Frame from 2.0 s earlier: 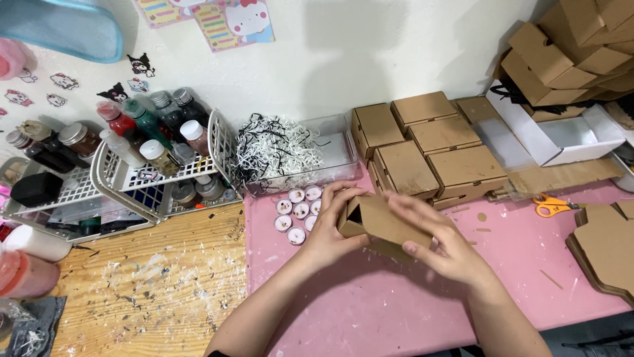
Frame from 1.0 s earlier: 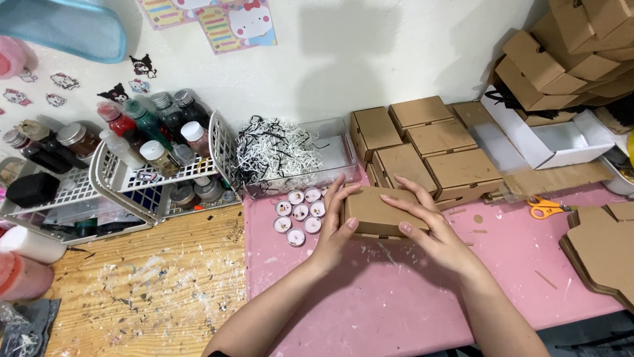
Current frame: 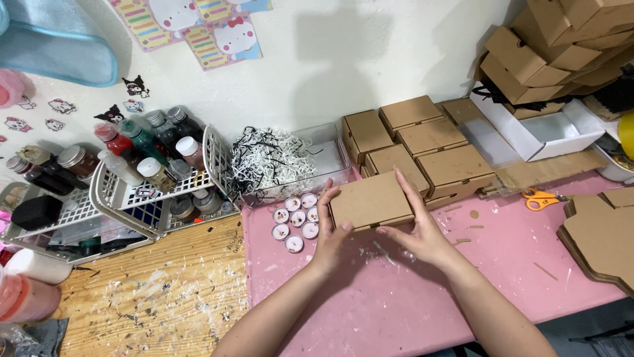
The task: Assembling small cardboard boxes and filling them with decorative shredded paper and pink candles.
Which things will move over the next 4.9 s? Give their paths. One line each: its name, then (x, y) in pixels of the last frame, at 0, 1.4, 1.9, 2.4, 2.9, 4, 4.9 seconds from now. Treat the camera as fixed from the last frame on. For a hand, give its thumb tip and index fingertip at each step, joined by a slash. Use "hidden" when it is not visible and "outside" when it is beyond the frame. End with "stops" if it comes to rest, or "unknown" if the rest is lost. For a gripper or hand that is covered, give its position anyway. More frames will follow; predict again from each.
closed small cardboard box: (371, 202) (433, 111) stops
foldable cardboard box blank: (602, 233) (602, 233) (602, 233) (602, 233) outside outside (310, 216)
left hand: (350, 225)/(337, 187) (392, 235)/(379, 194) (405, 219)/(373, 184) (490, 272)/(495, 238) (523, 285)/(529, 271) (575, 242)/(597, 250) (345, 196)/(364, 193)
right hand: (377, 235)/(398, 172) (442, 128)/(453, 103) (462, 136)/(466, 123) (554, 238)/(591, 221) (582, 249)/(586, 251) outside (477, 262)/(494, 235)

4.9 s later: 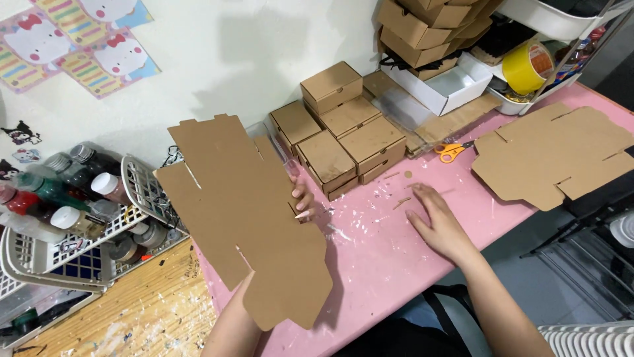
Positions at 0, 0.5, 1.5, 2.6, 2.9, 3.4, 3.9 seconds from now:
foldable cardboard box blank: (246, 218) (251, 227) (257, 216) (277, 133) (285, 125) (278, 129) (311, 130)
small cardboard scraps: (407, 190) (395, 182) (418, 179) stops
left hand: (277, 190)/(294, 182) (276, 199)/(293, 190) (279, 195)/(330, 221) (279, 203)/(285, 195) (295, 209)/(303, 202) (289, 208)/(295, 203) (311, 222)/(318, 217)
right hand: (410, 217)/(418, 188) (384, 207)/(385, 179) (336, 178)/(340, 174) (377, 164)/(383, 137) (343, 193)/(341, 181) (353, 187)/(348, 181) (358, 176)/(358, 173)

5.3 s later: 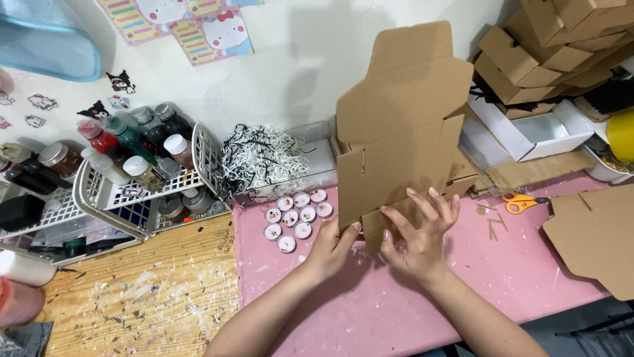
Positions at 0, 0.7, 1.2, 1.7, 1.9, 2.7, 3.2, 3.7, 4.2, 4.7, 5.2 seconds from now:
foldable cardboard box blank: (399, 144) (409, 168) (409, 168) (393, 160) (383, 157) (409, 171) (321, 123) (302, 110) (307, 116) (321, 123) (327, 125)
left hand: (356, 224)/(365, 220) (355, 219)/(363, 213) (352, 216)/(360, 212) (343, 210)/(351, 201) (339, 204)/(346, 195) (352, 218)/(360, 214) (305, 189)/(305, 181) (299, 188)/(298, 178) (302, 188)/(298, 178) (311, 190)/(313, 182) (315, 193)/(316, 183)
right hand: (384, 229)/(384, 210) (442, 198)/(429, 187) (419, 214)/(415, 196) (423, 231)/(413, 205) (432, 210)/(419, 201) (421, 211)/(416, 202) (424, 230)/(426, 222) (357, 244)/(357, 220) (420, 245)/(411, 231) (379, 262)/(370, 243) (343, 263)/(335, 243)

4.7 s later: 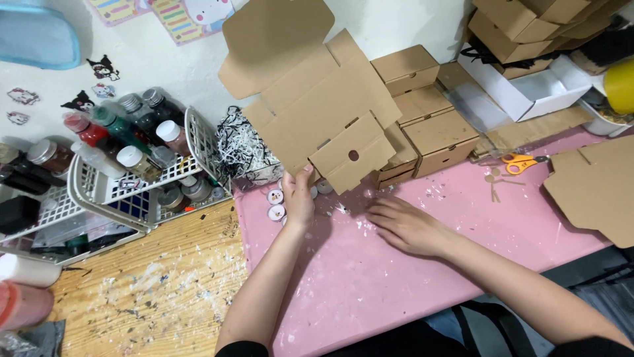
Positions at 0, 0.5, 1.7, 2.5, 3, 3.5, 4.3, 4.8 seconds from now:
foldable cardboard box blank: (312, 97) (318, 99) (411, 125) (408, 140) (390, 156) (380, 157) (380, 146) (389, 161)
left hand: (307, 166)/(308, 158) (310, 169)/(311, 160) (307, 179)/(339, 152) (336, 183)/(340, 179) (348, 198)/(352, 186) (340, 201)/(351, 195) (333, 197)/(352, 184) (370, 225)/(382, 217)
right hand: (379, 233)/(368, 215) (343, 237)/(334, 218) (440, 144)/(441, 128) (453, 154)/(458, 142) (416, 179)/(421, 167) (418, 164)/(425, 139) (390, 238)/(417, 177) (443, 193)/(448, 170)

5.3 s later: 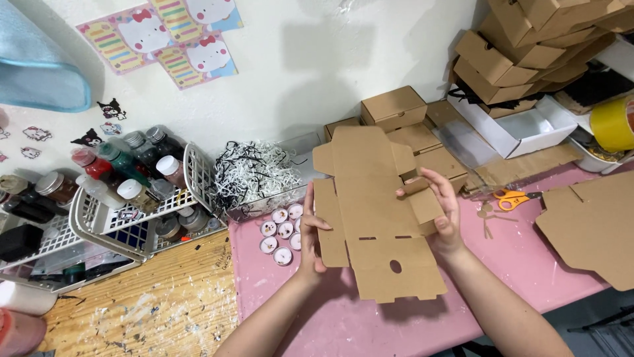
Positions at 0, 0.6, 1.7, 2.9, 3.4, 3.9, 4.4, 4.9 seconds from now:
foldable cardboard box blank: (376, 208) (363, 219) (363, 217) (349, 211) (349, 212) (346, 214) (352, 212) (351, 209)
left hand: (320, 266)/(326, 226) (350, 257)/(318, 213) (353, 257)/(329, 206) (328, 218)/(308, 197) (329, 222)/(304, 197) (332, 228)/(305, 192) (348, 253)/(312, 202) (347, 256)/(312, 208)
right hand: (438, 221)/(423, 169) (405, 237)/(402, 188) (396, 236)/(393, 190) (411, 264)/(382, 183) (372, 246)/(387, 215) (370, 261)/(367, 232) (381, 227)/(381, 230) (394, 223)/(386, 200)

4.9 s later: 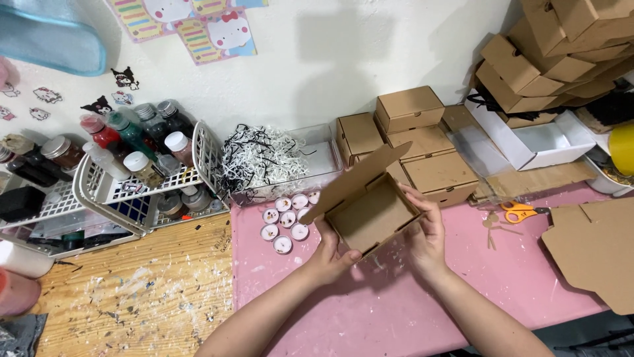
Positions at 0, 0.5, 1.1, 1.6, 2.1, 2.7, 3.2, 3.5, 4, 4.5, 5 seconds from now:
foldable cardboard box blank: (367, 206) (372, 215) (401, 228) (374, 219) (381, 227) (398, 258) (381, 190) (373, 186) (378, 214) (371, 210) (367, 201)
left hand: (358, 253)/(325, 201) (356, 236)/(337, 206) (389, 264)/(365, 229) (368, 238)/(357, 225) (360, 231)/(360, 224) (366, 230)/(361, 228) (378, 240)/(359, 206) (370, 235)/(326, 184) (371, 251)/(342, 196) (364, 243)/(331, 190) (342, 224)/(332, 194)
right hand: (410, 226)/(404, 201) (424, 229)/(413, 206) (396, 226)/(407, 203) (405, 219)/(418, 206) (403, 236)/(397, 235) (402, 224)/(399, 205) (401, 222)/(410, 199) (395, 227)/(427, 176) (389, 254)/(407, 195) (387, 239)/(408, 191) (420, 204)/(424, 195)

